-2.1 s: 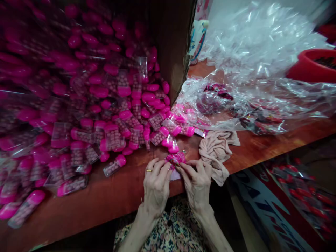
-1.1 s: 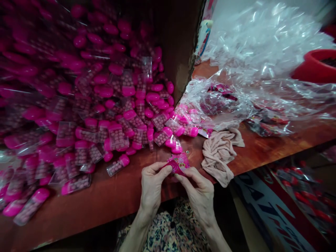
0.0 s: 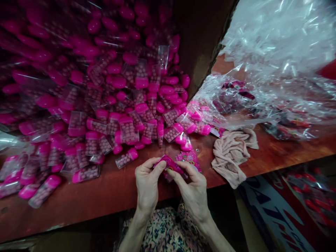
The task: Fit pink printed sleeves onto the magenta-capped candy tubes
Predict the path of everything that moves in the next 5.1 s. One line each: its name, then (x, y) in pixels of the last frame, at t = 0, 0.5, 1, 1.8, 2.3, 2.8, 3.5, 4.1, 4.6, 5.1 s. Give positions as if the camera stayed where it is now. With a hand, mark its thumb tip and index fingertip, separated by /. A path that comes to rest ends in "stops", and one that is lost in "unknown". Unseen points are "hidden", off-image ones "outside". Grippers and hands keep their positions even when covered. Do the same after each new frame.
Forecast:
pink printed sleeve: (170, 167) (165, 169) (163, 168) (162, 171) (162, 172) (105, 186) (105, 177) (112, 175) (118, 173) (124, 173)
magenta-capped candy tube: (127, 158) (127, 158) (127, 158) (127, 158) (127, 158) (127, 158) (138, 162) (147, 164) (144, 173) (146, 177)
left hand: (165, 161)/(163, 160) (163, 161)/(159, 165) (163, 164)/(153, 158) (154, 163)/(159, 172) (161, 168)/(164, 166) (99, 181)/(101, 177) (98, 173)/(98, 172) (106, 171)/(106, 171) (112, 169)/(113, 168) (119, 169)/(119, 167)
right hand: (170, 170)/(173, 163) (176, 170)/(171, 179) (174, 170)/(171, 172) (173, 173)/(170, 171) (173, 171)/(169, 173) (137, 164)/(134, 155) (133, 172)/(131, 168) (147, 167)/(146, 158) (143, 176)/(144, 165) (145, 179)/(142, 169)

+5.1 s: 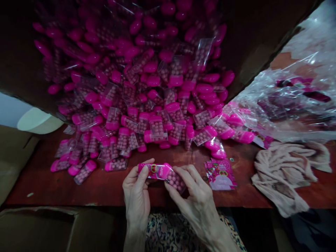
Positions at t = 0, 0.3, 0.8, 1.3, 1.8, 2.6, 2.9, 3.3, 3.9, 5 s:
pink printed sleeve: (152, 171) (155, 171) (158, 170) (153, 164) (157, 159) (160, 158) (157, 161) (159, 162) (169, 169) (166, 168)
magenta-capped candy tube: (174, 178) (175, 179) (177, 177) (172, 177) (173, 177) (172, 178) (167, 179) (171, 179) (175, 175) (168, 172)
left hand: (147, 165)/(147, 164) (152, 165)/(152, 161) (154, 167)/(151, 161) (159, 167)/(155, 157) (163, 166)/(166, 161) (165, 166)/(168, 170) (159, 166)/(164, 169) (165, 171)/(165, 171) (179, 179)/(180, 183) (168, 168)/(168, 164)
right hand: (173, 181)/(171, 170) (172, 183)/(172, 172) (173, 183)/(173, 170) (172, 180)/(172, 168) (175, 179)/(174, 170) (168, 193)/(175, 163) (167, 195)/(170, 166) (170, 192)/(171, 166) (173, 190)/(173, 167) (176, 184)/(174, 162)

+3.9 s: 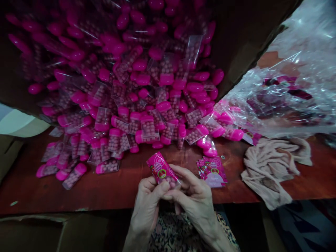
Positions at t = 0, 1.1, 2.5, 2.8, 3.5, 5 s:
magenta-capped candy tube: (166, 176) (159, 173) hidden hidden hidden hidden
beige cloth rag: (274, 167) (274, 167) (274, 167) (277, 163) (279, 157) (273, 164)
left hand: (169, 180)/(171, 183) (159, 169)/(160, 165) unknown
right hand: (164, 191)/(165, 168) (167, 185)/(165, 163) (280, 181)/(283, 173) (275, 179)/(265, 177) (276, 176)/(267, 179) (189, 154)/(188, 146)

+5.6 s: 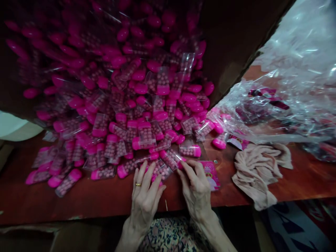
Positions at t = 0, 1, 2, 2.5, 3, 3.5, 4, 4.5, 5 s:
pink printed sleeve: (211, 175) (204, 174) (209, 174) (199, 181) (188, 184) (186, 184) (145, 185) (133, 187) (135, 183)
magenta-capped candy tube: (162, 174) (172, 176) (172, 176) (172, 176) (172, 176) (172, 176) (172, 176) (161, 182) (165, 190)
magenta-capped candy tube: (103, 173) hidden (131, 175) stops
right hand: (184, 169)/(181, 161) (209, 177)/(207, 171) (218, 188)/(216, 181) (199, 191)/(198, 192) (197, 193)/(194, 205) (195, 198)/(188, 183) (186, 188)/(179, 184) (165, 191)/(161, 177) (166, 191)/(168, 188)

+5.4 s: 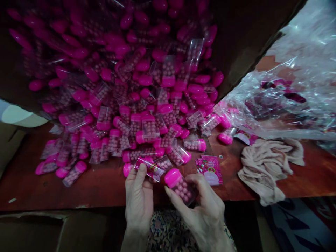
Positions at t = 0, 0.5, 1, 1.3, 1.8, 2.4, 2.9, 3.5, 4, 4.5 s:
pink printed sleeve: (149, 169) (157, 168) (161, 164) (161, 163) (165, 162) (171, 159) (175, 160) (176, 160) (166, 157) (158, 158)
magenta-capped candy tube: (180, 186) (180, 186) (183, 184) (184, 184) (186, 183) (189, 183) (190, 182) (191, 179) (182, 175) (179, 173)
left hand: (143, 161)/(143, 162) (154, 161)/(153, 161) (172, 169)/(166, 162) (170, 167)/(167, 157) (178, 170)/(178, 166) (182, 172)/(183, 169) (181, 173)/(181, 168) (178, 171)/(179, 169) (173, 169)/(174, 162) (168, 169)/(169, 164)
right hand: (173, 186)/(184, 184) (172, 188)/(181, 186) (174, 186)/(184, 182) (176, 186)/(185, 181) (177, 183)/(186, 178) (182, 182)/(191, 177) (182, 181)/(189, 175) (181, 179)/(191, 172) (180, 186)/(182, 171) (179, 185)/(180, 171)

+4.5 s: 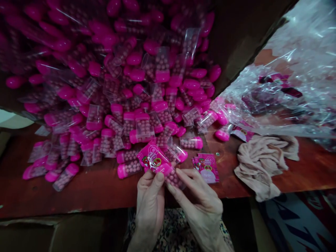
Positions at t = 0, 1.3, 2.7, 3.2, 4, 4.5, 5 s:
pink printed sleeve: (153, 159) (154, 166) (154, 168) (150, 172) (159, 176) (161, 177) (156, 178)
magenta-capped candy tube: (174, 176) (169, 181) (165, 184) (159, 185) (163, 181) (164, 182) (159, 181)
left hand: (164, 170)/(164, 165) (167, 172)/(172, 168) (158, 171)/(167, 172) (149, 169)/(159, 165) (165, 178)/(170, 174) (166, 180)/(173, 175) (155, 172)/(155, 169)
right hand: (175, 186)/(175, 172) (170, 188)/(172, 176) (166, 198)/(173, 172) (162, 198)/(163, 181) (164, 192)/(172, 188) (166, 192)/(174, 188) (176, 184)/(173, 178)

